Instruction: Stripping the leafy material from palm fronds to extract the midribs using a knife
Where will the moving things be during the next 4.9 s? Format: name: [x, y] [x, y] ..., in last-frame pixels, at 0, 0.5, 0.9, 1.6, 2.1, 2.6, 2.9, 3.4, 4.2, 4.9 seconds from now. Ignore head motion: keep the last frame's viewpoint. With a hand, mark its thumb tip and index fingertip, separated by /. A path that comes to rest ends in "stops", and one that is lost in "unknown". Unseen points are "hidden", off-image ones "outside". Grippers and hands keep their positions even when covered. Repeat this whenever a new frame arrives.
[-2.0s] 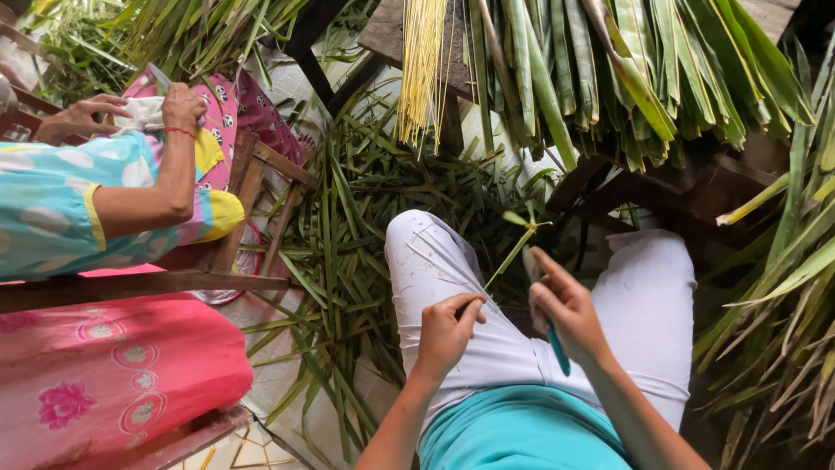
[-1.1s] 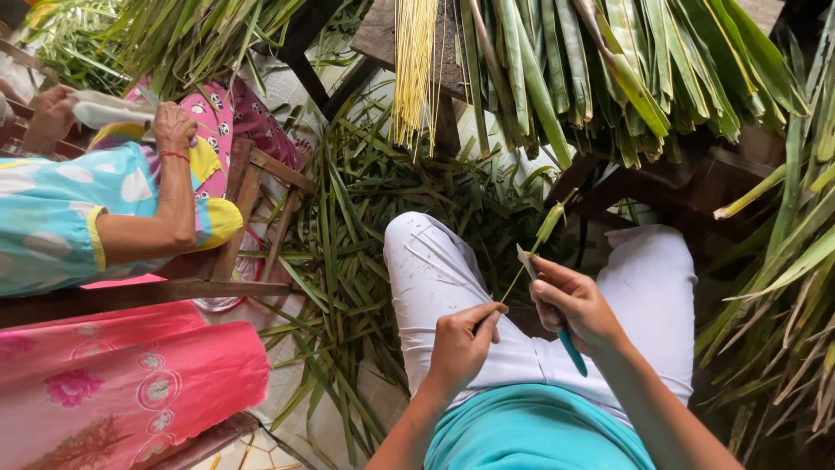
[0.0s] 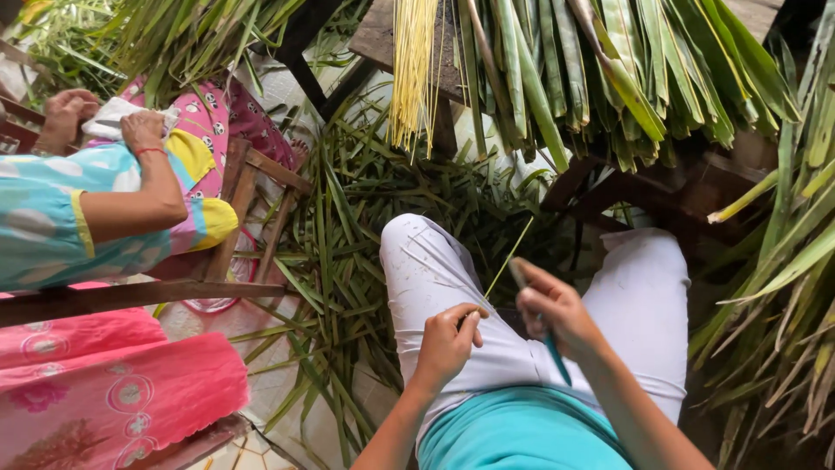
knife with teal handle: [540, 322] [565, 297] [542, 342] [570, 310] [565, 309] [546, 333] [569, 296] [543, 335] [539, 322] [551, 300]
thin yellow-green palm midrib: [508, 260] [515, 281] [520, 267] [528, 277] [531, 269] [526, 266] [518, 290] [530, 259] [524, 256] [513, 250]
left hand: [477, 318]/[488, 317] [482, 332]/[497, 337] [488, 328]/[500, 336] [492, 339]/[506, 333] [495, 330]/[508, 322] [494, 331]/[508, 325] [485, 349]/[502, 349] [497, 317]/[513, 316] [490, 318]/[503, 309] [479, 309]/[495, 308]
right hand: [527, 297]/[516, 263] [555, 263]/[539, 235] [527, 314]/[505, 285] [558, 281]/[539, 249] [551, 283]/[530, 254] [531, 304]/[511, 276] [559, 265]/[543, 237] [528, 307]/[511, 275] [523, 294]/[507, 265] [541, 271]/[525, 239]

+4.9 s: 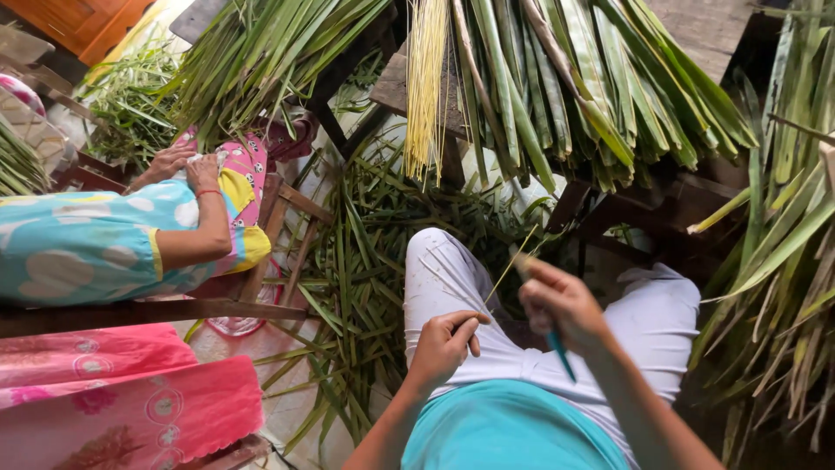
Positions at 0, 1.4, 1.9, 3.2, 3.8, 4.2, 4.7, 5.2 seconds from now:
knife with teal handle: [544, 317] [560, 318] [573, 300] [582, 324] [569, 324] [555, 324] [553, 322] [532, 328]
thin yellow-green palm midrib: [508, 269] [532, 273] [530, 282] [470, 137] [444, 70] hidden hidden hidden
long green palm leaflet: hidden hidden hidden [506, 73] [506, 73] [514, 52] [490, 60] [511, 160]
left hand: [475, 324]/[491, 324] [510, 319]/[521, 306] [500, 321]/[514, 318] [490, 196]/[491, 201] [446, 148]/[451, 150] [531, 152]/[516, 158] [467, 165]/[490, 165] [498, 289]/[500, 286]
right hand: [534, 289]/[519, 259] [545, 291]/[529, 260] [566, 267]/[552, 244] [573, 291]/[560, 273] [558, 293]/[545, 277] [544, 293]/[531, 278] [542, 292]/[527, 274] [511, 301]/[504, 269]

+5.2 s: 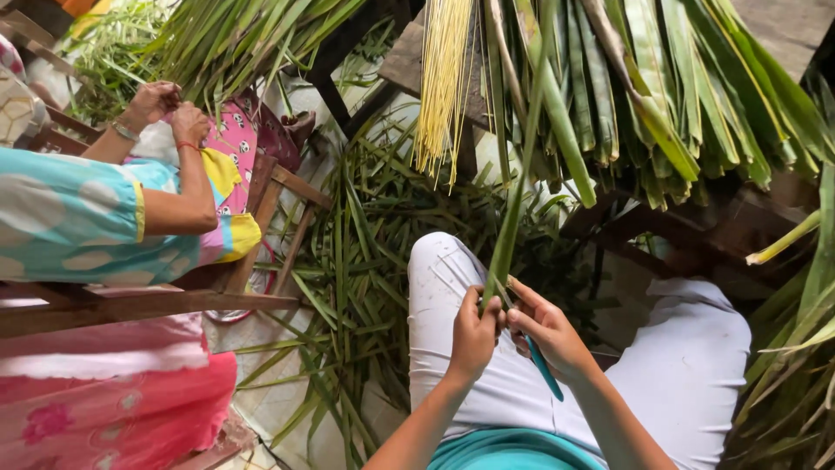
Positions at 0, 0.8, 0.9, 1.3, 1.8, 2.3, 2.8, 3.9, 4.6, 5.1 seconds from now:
knife with teal handle: [530, 342] [524, 358] [524, 360] [514, 345] [511, 355] [539, 329] [539, 329] [519, 342] [542, 326] [524, 340]
long green palm leaflet: [523, 170] [542, 198] [537, 199] [531, 190] [513, 186] [540, 193] [535, 195] [494, 200] [526, 217] [494, 224]
left hand: [495, 298]/[498, 294] [487, 320]/[493, 332] [490, 323]/[497, 334] [480, 335]/[492, 326] [468, 348]/[479, 348] [463, 360]/[472, 358] [468, 345]/[485, 317] [470, 339]/[480, 320] [471, 350]/[483, 329] [481, 335]/[492, 302]
right hand: [509, 314]/[503, 277] [503, 341]/[489, 306] [503, 340]/[491, 305] [490, 342]/[486, 310] [494, 336]/[483, 297] [522, 299]/[510, 265] [521, 299]/[510, 266] [504, 311]/[496, 277] [528, 295]/[522, 261] [512, 308]/[505, 272]

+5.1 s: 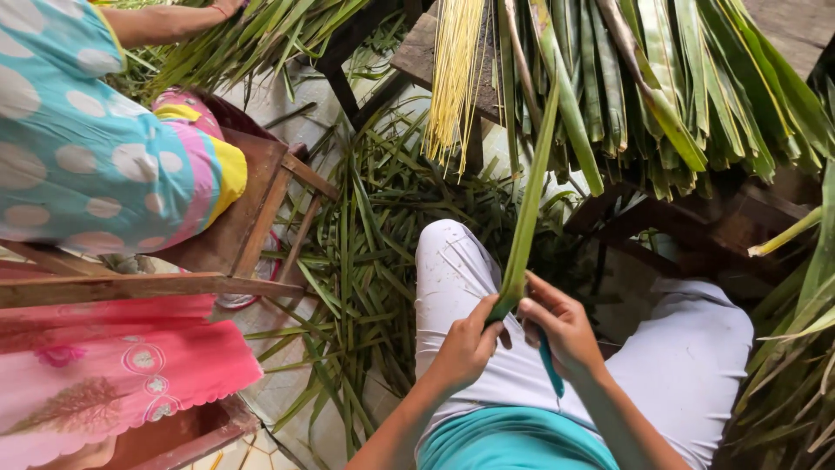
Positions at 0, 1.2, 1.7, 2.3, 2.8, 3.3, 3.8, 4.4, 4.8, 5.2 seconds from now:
knife with teal handle: [539, 337] [578, 304] [620, 271] [534, 315] [516, 307] [528, 290] [518, 322] [524, 328] [530, 333] [534, 338]
long green palm leaflet: [530, 215] [531, 278] [470, 274] [465, 211] [468, 211] [454, 210] [512, 247] [539, 255] [533, 252] [542, 255]
left hand: [496, 329]/[509, 298] [464, 348]/[484, 334] [428, 328]/[447, 313] [454, 253]/[460, 251] [484, 263]/[472, 257] [459, 240]/[466, 258] [493, 277]/[488, 283] [497, 294]/[500, 290] [499, 294]/[514, 290] [502, 291]/[509, 289]
right hand: [528, 304]/[522, 269] [572, 269]/[565, 236] [622, 239]/[621, 201] [518, 290]/[519, 257] [501, 280]/[507, 240] [521, 260]/[521, 235] [499, 301]/[500, 250] [511, 300]/[505, 263] [519, 306]/[508, 265] [524, 309]/[517, 267]

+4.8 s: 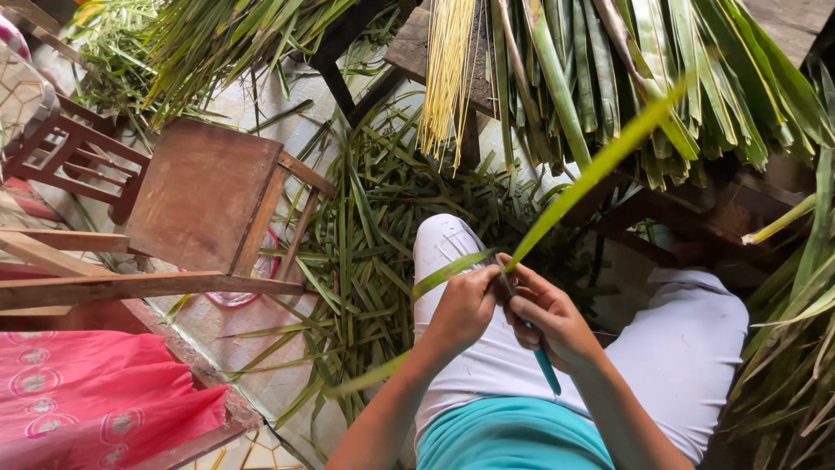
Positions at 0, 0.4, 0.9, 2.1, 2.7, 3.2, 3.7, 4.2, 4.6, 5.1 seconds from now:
knife with teal handle: [527, 325] [531, 331] [535, 334] [536, 333] [543, 326] [563, 298] [628, 247] [540, 331] [561, 322] [668, 271]
long green palm leaflet: [528, 244] [537, 247] [541, 260] [546, 264] [544, 256] [551, 246] [553, 244] [549, 248] [545, 259] [535, 261]
left hand: [495, 287]/[510, 283] [497, 284]/[505, 282] [500, 277]/[510, 258] [513, 283]/[517, 261] [511, 292]/[516, 273] [484, 312]/[494, 295] [443, 329]/[452, 308] [488, 295]/[495, 303] [492, 312]/[497, 334] [461, 320]/[470, 334]
right hand: [515, 299]/[504, 258] [520, 301]/[513, 259] [525, 299]/[515, 260] [526, 299]/[521, 255] [532, 295]/[524, 264] [558, 268]/[553, 231] [626, 216]/[628, 175] [528, 309]/[527, 262] [552, 295]/[542, 256] [673, 227]/[671, 183]

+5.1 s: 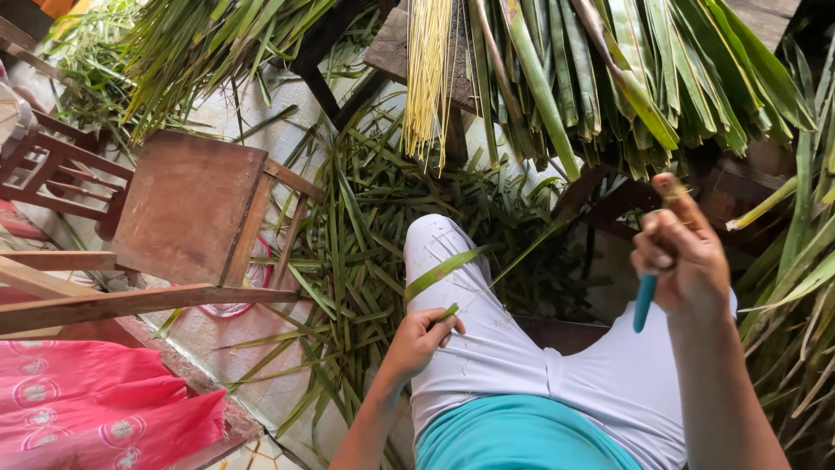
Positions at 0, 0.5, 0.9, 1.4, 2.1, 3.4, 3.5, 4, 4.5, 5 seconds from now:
knife with teal handle: [655, 261] [522, 335] [606, 275] [528, 333] [534, 322] [533, 330] [533, 331] [541, 319] [600, 264] [533, 336]
long green palm leaflet: [524, 257] [521, 252] [540, 250] [527, 247] [528, 252] [533, 270] [534, 269] [525, 261] stops
left hand: [453, 320]/[464, 333] [476, 302]/[485, 284] [448, 321]/[457, 298] [484, 287]/[493, 284] [497, 298]/[511, 290] [503, 293]/[509, 285] [499, 292]/[508, 281] [497, 303]/[508, 292] [477, 310]/[490, 304] [490, 304]/[499, 298]
right hand: [657, 217]/[654, 173] [509, 304]/[503, 267] [602, 243]/[590, 207] [515, 306]/[512, 261] [524, 294]/[515, 260] [520, 300]/[508, 268] [519, 303]/[508, 270] [527, 297]/[523, 267] [594, 232]/[594, 200] [522, 307]/[517, 272]

